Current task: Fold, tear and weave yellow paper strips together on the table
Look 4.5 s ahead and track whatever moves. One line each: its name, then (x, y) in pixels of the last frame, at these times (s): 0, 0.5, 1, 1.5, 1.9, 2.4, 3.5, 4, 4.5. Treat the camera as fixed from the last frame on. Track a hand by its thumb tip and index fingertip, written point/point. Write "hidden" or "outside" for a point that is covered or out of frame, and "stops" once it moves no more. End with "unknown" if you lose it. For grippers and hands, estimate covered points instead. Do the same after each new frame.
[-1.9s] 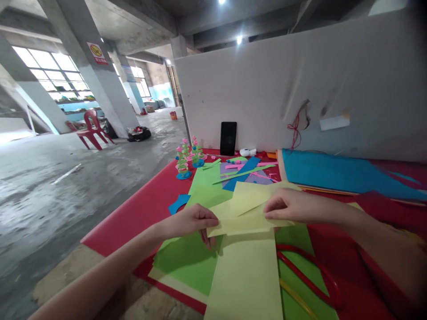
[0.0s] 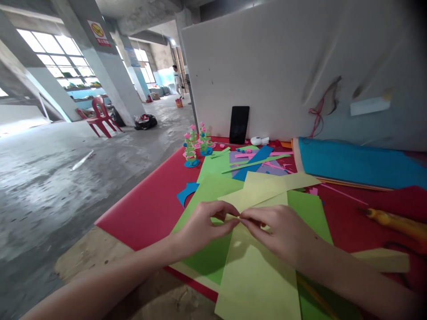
long creased yellow paper strip: (284, 238) (272, 221) (273, 220) (274, 225) (270, 212) (252, 189) (245, 218) (248, 216) (253, 183)
left hand: (237, 220)/(239, 218) (226, 202)/(227, 203) (231, 206)/(233, 207) (234, 218)/(235, 216) (232, 217)/(234, 221) (223, 202)/(224, 207) (230, 219)/(233, 220) (232, 219)/(233, 220) (219, 199)/(220, 199)
right hand: (246, 220)/(239, 226) (255, 212)/(250, 220) (255, 212)/(251, 221) (250, 214)/(241, 216) (257, 207)/(252, 210) (281, 176)/(280, 177) (246, 218)/(239, 222) (250, 214)/(245, 216) (312, 158)/(313, 163)

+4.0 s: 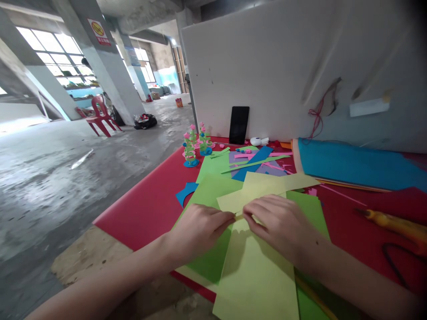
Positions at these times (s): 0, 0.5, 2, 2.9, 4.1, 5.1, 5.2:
long creased yellow paper strip: (247, 216) (252, 184) (270, 221) (265, 229) (268, 223) (269, 236) (268, 236)
left hand: (231, 219)/(231, 220) (218, 200)/(219, 199) (220, 212)/(226, 215) (221, 214)/(227, 218) (230, 207)/(231, 213) (237, 229)/(242, 230) (234, 227)/(240, 228)
right hand: (249, 215)/(244, 217) (311, 159)/(312, 164) unknown

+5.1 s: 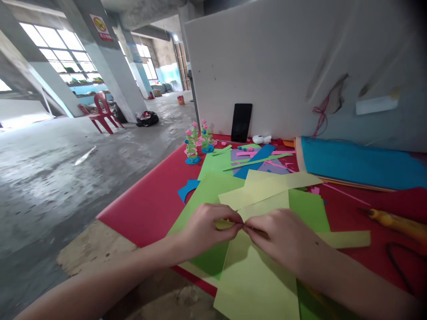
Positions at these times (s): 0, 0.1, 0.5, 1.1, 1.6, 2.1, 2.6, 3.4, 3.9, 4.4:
long creased yellow paper strip: (270, 233) (270, 233) (273, 232) (275, 235) (277, 227) (273, 218) (265, 225) (255, 187) (242, 158) (242, 201)
left hand: (238, 226)/(244, 226) (235, 223)/(241, 224) (226, 207)/(230, 209) (238, 219)/(244, 217) (228, 210)/(233, 210) (230, 203)/(234, 202) (237, 222)/(242, 229) (220, 193)/(224, 194) (197, 164)/(201, 166) (220, 202)/(226, 201)
right hand: (250, 225)/(254, 242) (250, 225)/(255, 242) (256, 220)/(257, 232) (253, 222)/(257, 238) (257, 222)/(265, 239) (257, 211)/(249, 219) (244, 218)/(237, 220) (273, 185)/(272, 188) (307, 158)/(307, 161) (252, 202)/(244, 197)

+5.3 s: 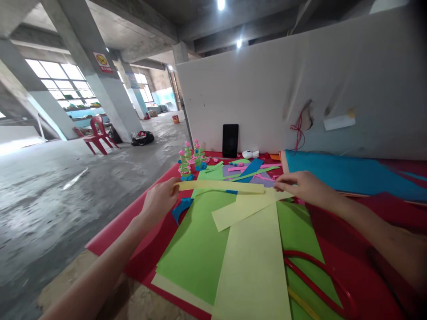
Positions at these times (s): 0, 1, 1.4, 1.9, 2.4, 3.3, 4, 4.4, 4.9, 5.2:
long creased yellow paper strip: (217, 186) (248, 195) (237, 219) (241, 219) (253, 205) (238, 175) (269, 182) (273, 188) (265, 204) (257, 213)
left hand: (177, 187)/(182, 182) (215, 209)/(226, 206) (231, 240)/(237, 229) (229, 237)/(232, 237) (222, 231)/(224, 230) (331, 177)/(332, 145) (332, 177)/(329, 180) (274, 186)/(269, 201) (249, 209)/(246, 223) (257, 213)/(253, 225)
right hand: (275, 185)/(275, 192) (247, 198)/(244, 202) (229, 228)/(229, 224) (236, 218)/(239, 226) (291, 170)/(288, 173) (341, 146)/(314, 156) (331, 170)/(331, 171) (357, 138)/(352, 141) (350, 146)/(336, 141) (259, 212)/(254, 216)

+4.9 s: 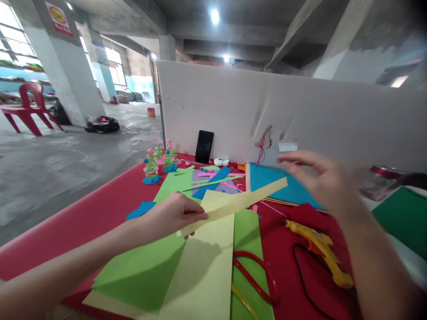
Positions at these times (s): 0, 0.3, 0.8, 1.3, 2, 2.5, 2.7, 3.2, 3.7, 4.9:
long creased yellow paper strip: (223, 211) (215, 218) (229, 205) (238, 224) (230, 223) (230, 221) (230, 222) (235, 216) (213, 189) (226, 198)
left hand: (209, 215)/(205, 228) (215, 218)/(211, 229) (210, 195)/(210, 200) (205, 187)/(207, 191) (205, 197)/(210, 198) (210, 197)/(213, 198) (210, 205)/(219, 205) (198, 187)/(203, 187) (181, 160)/(183, 160) (178, 159)/(180, 148)
right hand: (285, 168)/(278, 163) (216, 218)/(212, 222) (229, 200)/(225, 204) (223, 212)/(220, 216) (224, 210)/(220, 214) (221, 205)/(216, 208) (218, 205)/(212, 205) (224, 202)/(221, 199) (227, 188)/(222, 188) (231, 199)/(229, 206)

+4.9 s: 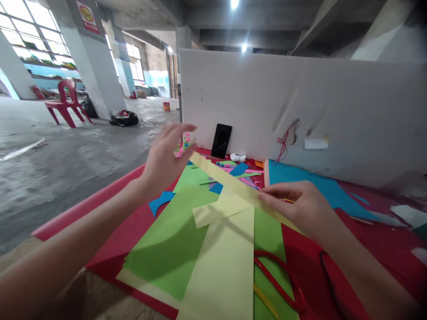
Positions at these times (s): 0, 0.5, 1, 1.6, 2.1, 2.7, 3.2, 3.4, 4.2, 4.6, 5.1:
long creased yellow paper strip: (250, 195) (230, 257) (239, 242) (241, 202) (229, 185) (223, 207) (238, 210) (237, 215) (254, 229) (267, 238) (249, 236)
left hand: (203, 150)/(204, 140) (241, 218)/(237, 219) (239, 243)/(234, 245) (233, 211)/(220, 220) (228, 189)/(215, 203) (235, 185)/(228, 215) (239, 196)/(242, 200) (246, 208)/(243, 213) (254, 261)/(238, 257) (246, 282)/(245, 297) (242, 196)/(239, 206)
right hand: (258, 197)/(255, 203) (247, 205)/(243, 209) (245, 235)/(239, 241) (264, 205)/(260, 211) (303, 171)/(298, 168) (251, 189)/(239, 180) (246, 191)/(241, 190) (245, 197)/(240, 188) (274, 170)/(277, 177) (268, 178)/(269, 184) (255, 194)/(253, 211)

